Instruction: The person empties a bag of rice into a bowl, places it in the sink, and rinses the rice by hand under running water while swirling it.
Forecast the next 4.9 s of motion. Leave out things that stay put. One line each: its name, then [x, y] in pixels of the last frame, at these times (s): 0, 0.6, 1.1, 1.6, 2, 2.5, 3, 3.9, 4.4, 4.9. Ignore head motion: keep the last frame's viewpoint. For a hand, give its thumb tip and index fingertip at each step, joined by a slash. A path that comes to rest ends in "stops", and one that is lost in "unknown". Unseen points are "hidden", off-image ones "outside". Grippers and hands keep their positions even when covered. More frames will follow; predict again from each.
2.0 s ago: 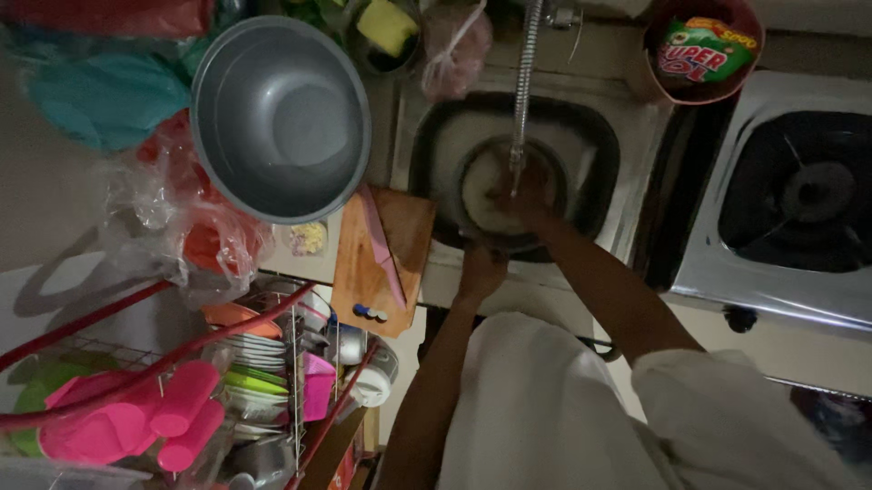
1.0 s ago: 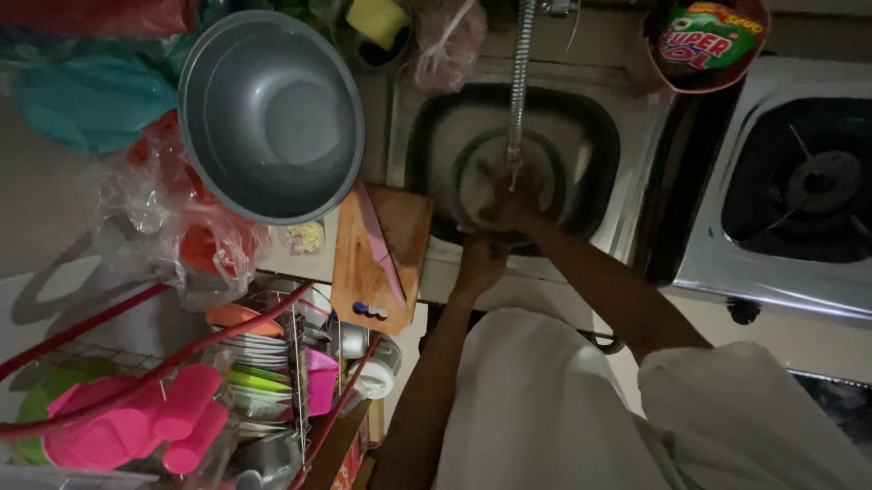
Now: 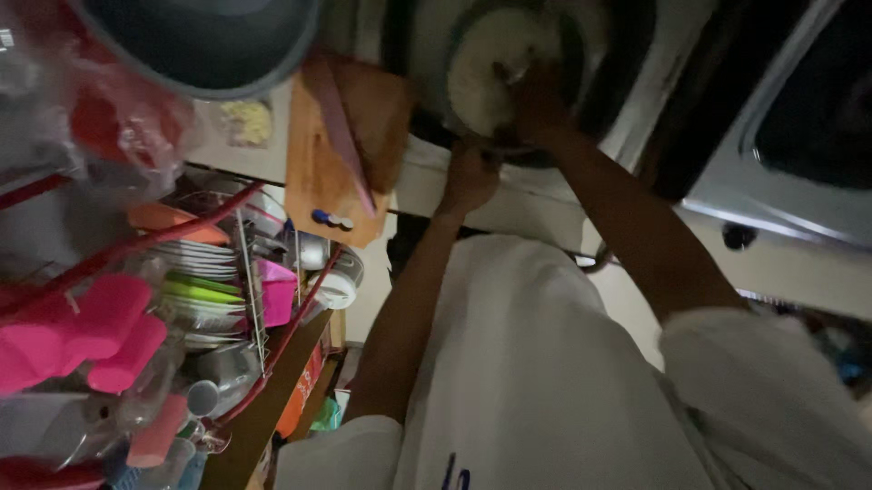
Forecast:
round metal bowl of rice: [515, 73] [528, 67] [529, 65] [526, 80] [530, 68] [528, 80] [531, 78] [532, 73] [539, 68] [537, 75]
left hand: [498, 153]/[496, 156] [500, 151]/[504, 144] [491, 157]/[483, 140] [483, 145]/[480, 139] [482, 149]/[474, 119] [483, 149]/[472, 124] [481, 150]/[460, 116] [486, 147]/[475, 117] stops
right hand: [481, 108]/[513, 30] [469, 99]/[510, 27] [472, 108]/[513, 34] [470, 116]/[504, 63] [500, 98]/[521, 71] [512, 78]/[538, 64] [476, 109]/[508, 60] [487, 84]/[506, 37] [502, 86]/[510, 50] [513, 82]/[528, 42]

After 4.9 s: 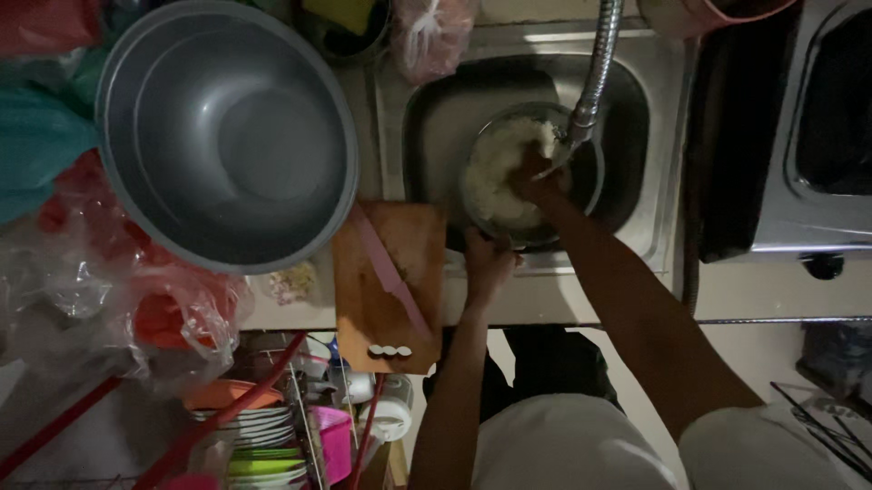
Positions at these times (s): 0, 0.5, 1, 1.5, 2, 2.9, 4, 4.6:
right hand: [511, 182]/[513, 147] [498, 176]/[494, 138] [508, 187]/[509, 148] [486, 186]/[485, 142] [507, 211]/[509, 166] [497, 186]/[510, 141] [485, 190]/[496, 135] [498, 186]/[517, 141]

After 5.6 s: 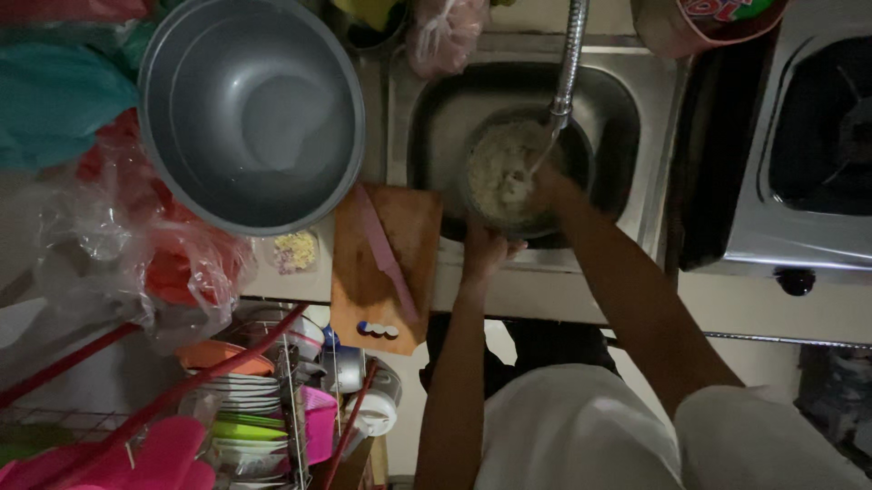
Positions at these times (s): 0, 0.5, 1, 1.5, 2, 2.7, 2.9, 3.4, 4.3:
left hand: [509, 220]/[501, 205] [507, 228]/[497, 206] [520, 234]/[491, 202] [508, 219]/[492, 205] [501, 228]/[492, 212] [507, 230]/[500, 216] [505, 231]/[499, 219] stops
right hand: [492, 191]/[513, 157] [478, 201]/[490, 149] [497, 200]/[511, 162] [497, 185]/[503, 144] [475, 198]/[474, 170] [491, 183]/[492, 154] [476, 202]/[475, 175] [502, 201]/[504, 174] [510, 167]/[514, 146]

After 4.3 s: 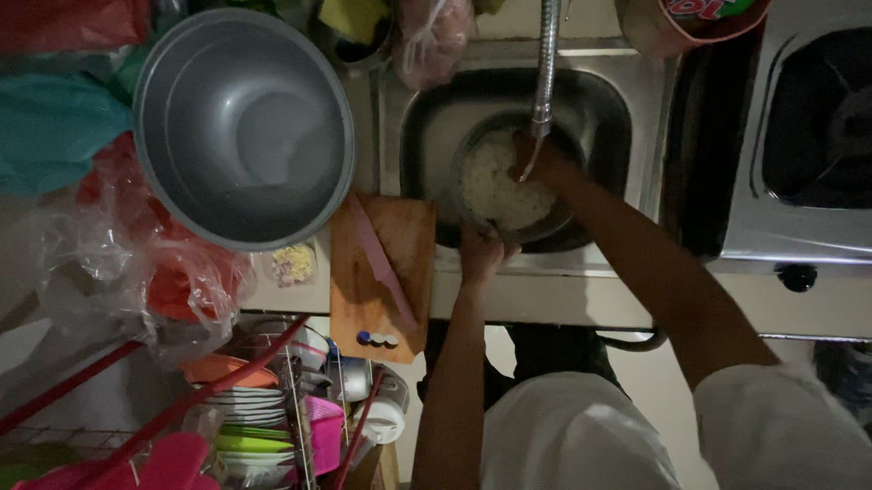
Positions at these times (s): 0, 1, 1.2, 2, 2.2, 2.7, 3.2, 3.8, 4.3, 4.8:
left hand: [500, 229]/[499, 226] [494, 227]/[497, 230] [490, 228]/[492, 232] [496, 229]/[501, 236] [493, 223]/[496, 236] [499, 223]/[507, 232] [500, 229]/[495, 239] [459, 211]/[459, 196] unknown
right hand: [503, 169]/[508, 149] [482, 200]/[488, 171] [483, 199]/[490, 170] [482, 198]/[489, 165] [492, 194]/[499, 164] [492, 209]/[496, 177] [477, 199]/[485, 166] [482, 192]/[499, 161] [505, 185]/[525, 160] [489, 183]/[519, 154]

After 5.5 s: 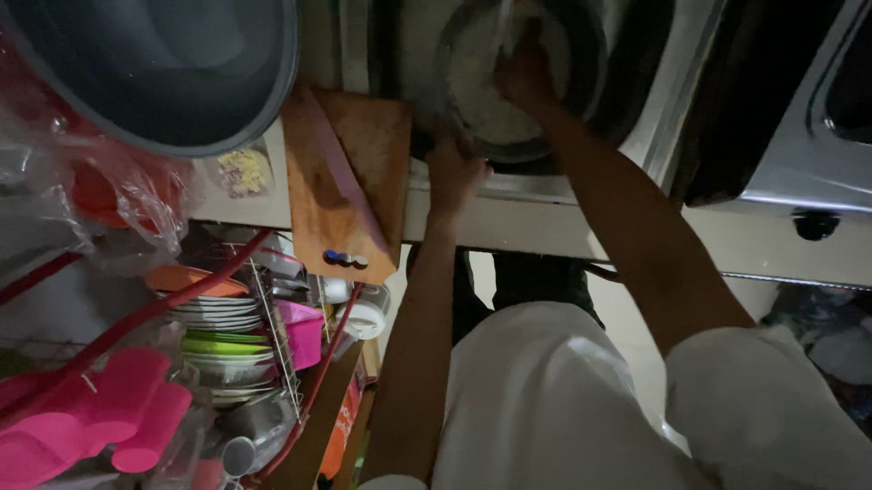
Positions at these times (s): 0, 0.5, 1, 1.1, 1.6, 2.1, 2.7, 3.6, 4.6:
left hand: [478, 148]/[471, 139] [473, 156]/[467, 138] [482, 155]/[479, 144] [478, 157]/[480, 151] [478, 156]/[482, 142] [475, 153]/[471, 143] [472, 146]/[469, 131] [470, 148]/[444, 121] [466, 155]/[460, 131]
right hand: [497, 85]/[506, 29] [467, 115]/[468, 55] [483, 71]/[483, 25] [464, 100]/[454, 56] [475, 92]/[475, 42] [490, 68]/[505, 18] [472, 96]/[495, 48] [488, 72]/[512, 42] [501, 95]/[499, 57]

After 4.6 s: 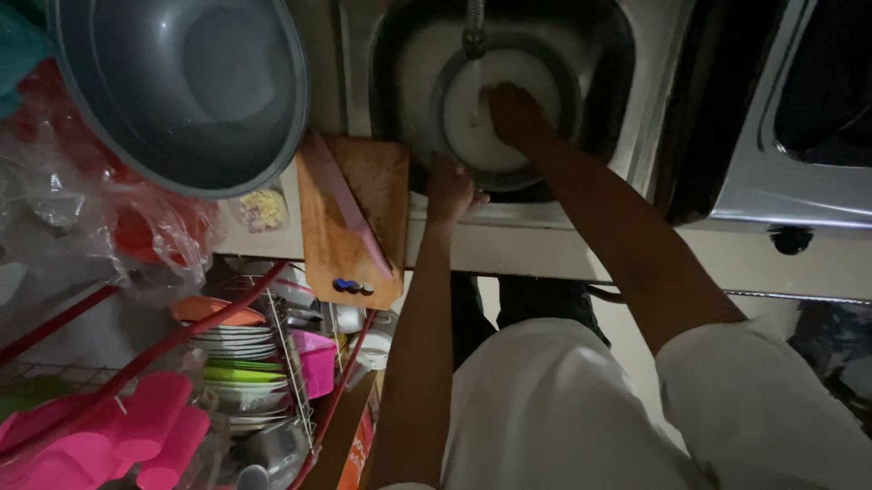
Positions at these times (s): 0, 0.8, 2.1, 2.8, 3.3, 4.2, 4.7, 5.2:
right hand: [490, 125]/[486, 92] [443, 110]/[457, 98] [444, 129]/[466, 108] [467, 102]/[498, 69] [470, 149]/[482, 118] [487, 129]/[492, 118] [496, 102]/[510, 84] [478, 116]/[501, 100]

